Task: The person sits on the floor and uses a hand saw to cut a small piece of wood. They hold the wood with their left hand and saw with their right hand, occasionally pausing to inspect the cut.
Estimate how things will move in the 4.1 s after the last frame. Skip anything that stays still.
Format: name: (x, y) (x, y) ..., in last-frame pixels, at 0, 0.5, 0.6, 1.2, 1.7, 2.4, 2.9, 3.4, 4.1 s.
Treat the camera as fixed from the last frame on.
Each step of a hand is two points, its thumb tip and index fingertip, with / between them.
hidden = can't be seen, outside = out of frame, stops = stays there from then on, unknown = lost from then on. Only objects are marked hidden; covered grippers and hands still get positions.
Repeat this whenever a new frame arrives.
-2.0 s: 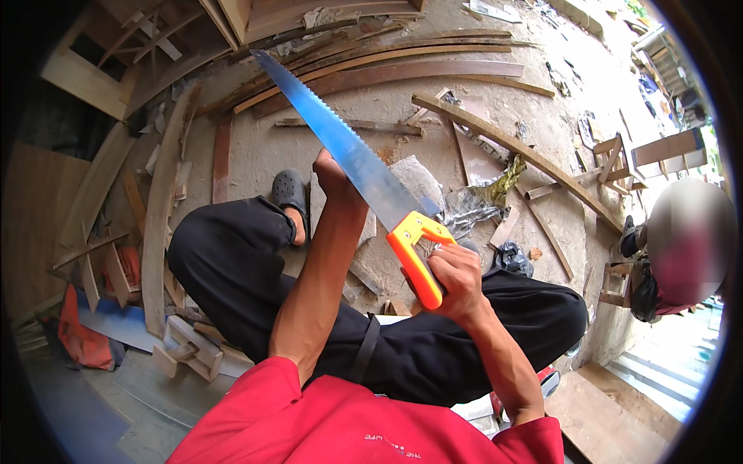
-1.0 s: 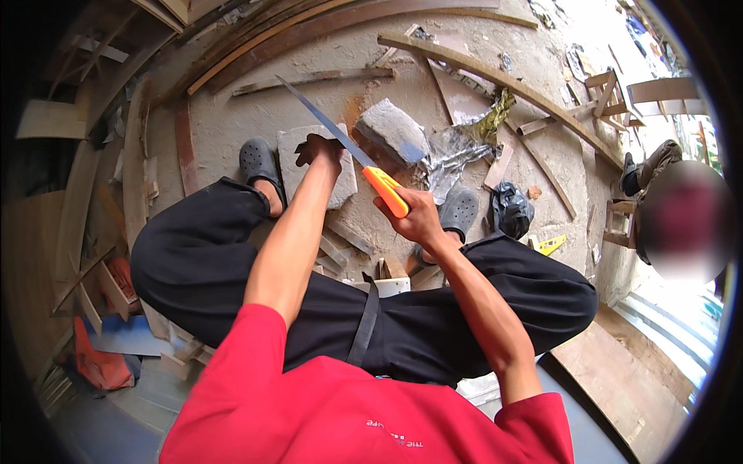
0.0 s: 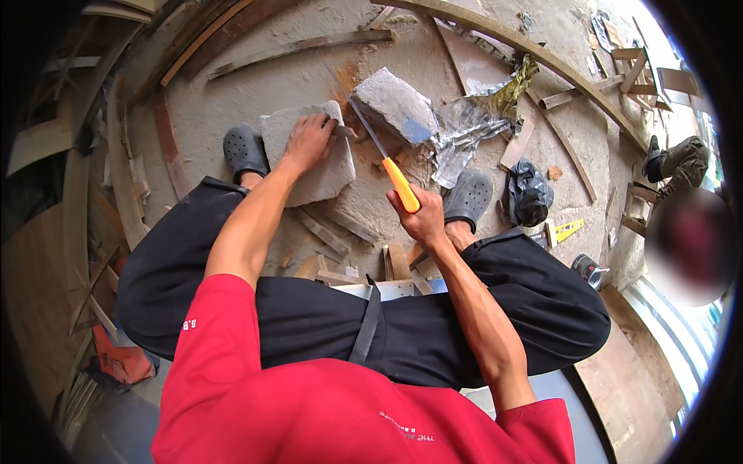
hand saw with yellow-orange handle: (378, 148) (354, 149) (361, 150) (366, 160) (390, 150) (362, 141) (364, 141) (366, 153) (382, 152)
small dark wood piece: (330, 131) (313, 134) (320, 135) (310, 129) (314, 117) (309, 114) (321, 108) (327, 114) (330, 122)
left hand: (333, 141)/(333, 125) (303, 121)/(279, 131) (302, 125)/(280, 133) (302, 121)/(284, 120) (294, 105)/(279, 108) (290, 104)/(279, 109) (322, 103)/(309, 91) (324, 132)/(327, 124) (332, 131)/(335, 127)
right hand: (389, 195)/(400, 196) (377, 200)/(388, 201) (379, 203)/(389, 204) (383, 214)/(390, 216) (393, 192)/(399, 198) (377, 185)/(385, 189) (376, 184)/(385, 187) (379, 198)/(388, 202) (390, 196)/(399, 206)

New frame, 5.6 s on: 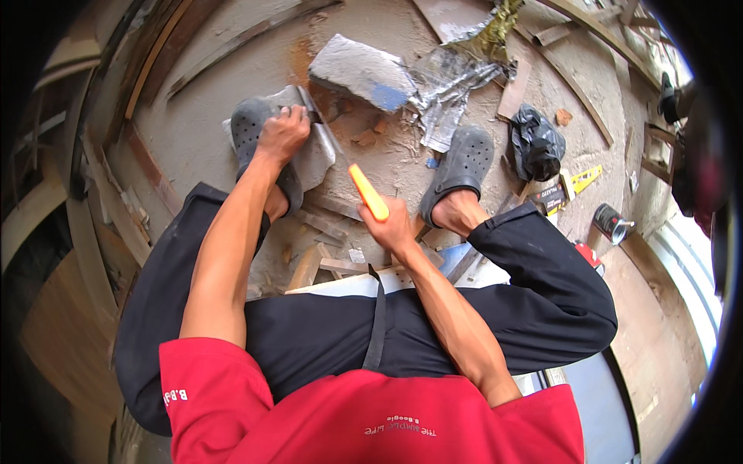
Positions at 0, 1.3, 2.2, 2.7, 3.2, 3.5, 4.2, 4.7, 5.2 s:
hand saw with yellow-orange handle: (339, 151) (339, 128) (342, 140) (329, 109) (337, 133) (341, 137) (341, 129) (346, 146) (332, 109)
right hand: (359, 203)/(367, 206) (363, 185)/(369, 194) (366, 194)/(371, 198) (358, 175)/(365, 182) (363, 185)/(368, 190) (363, 192)/(369, 195) (371, 187)/(376, 191) (372, 195)/(379, 195) (363, 177)/(370, 180)

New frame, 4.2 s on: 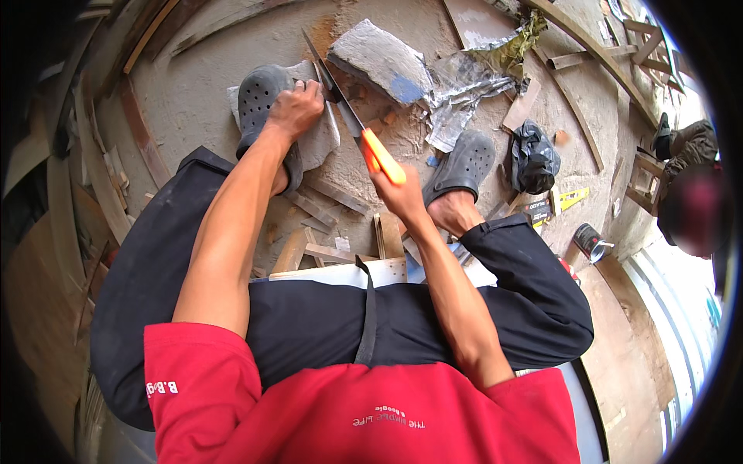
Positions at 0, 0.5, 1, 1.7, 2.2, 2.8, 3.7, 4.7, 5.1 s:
hand saw with yellow-orange handle: (351, 114) (353, 131) (344, 92) (347, 109) (357, 131) (343, 94) (399, 98) (614, 144) (593, 140)
small dark wood piece: (317, 93) (312, 97) (324, 94) (317, 97) (320, 96) (320, 94) (325, 88) (537, 202) (520, 218)
left hand: (311, 97)/(312, 91) (311, 99)/(308, 98) (316, 99)/(312, 99) (314, 98)/(312, 96) (314, 100)/(315, 91) (315, 96)/(312, 95) (325, 101)/(323, 93) (506, 180)/(532, 123) (494, 189)/(504, 159)
right hand: (373, 175)/(376, 181) (374, 184)/(379, 185) (366, 165)/(371, 169) (370, 177)/(374, 180) (379, 195)/(382, 201) (362, 157)/(367, 162) (400, 154)/(407, 154) (529, 262)/(561, 218) (517, 256)/(550, 227)

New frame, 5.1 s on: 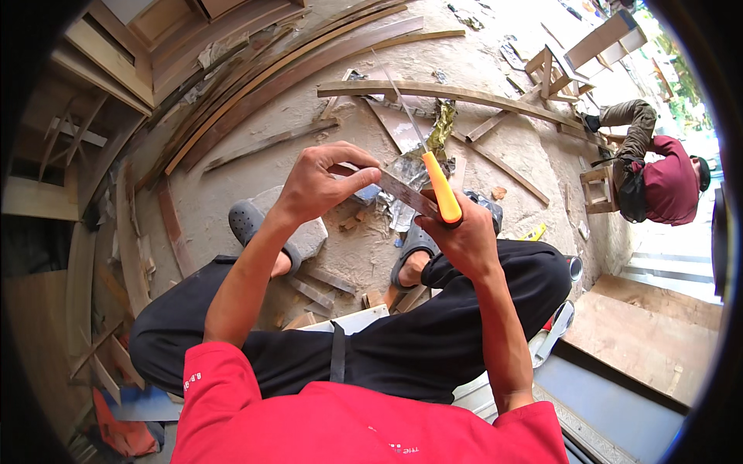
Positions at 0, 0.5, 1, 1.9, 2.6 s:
hand saw with yellow-orange handle: (419, 139) (402, 159) (395, 162) (375, 127) (373, 184)
small dark wood piece: (402, 191) (396, 204) (390, 206) (356, 169) (277, 260)
left hand: (374, 176)/(376, 165) (376, 169)/(375, 170) (364, 161)/(359, 173) (284, 121)/(301, 137) (250, 231)/(265, 235)
right hand: (420, 221)/(430, 196) (421, 236)/(430, 214) (418, 239)/(424, 213) (377, 199)/(389, 179) (368, 230)/(374, 222)

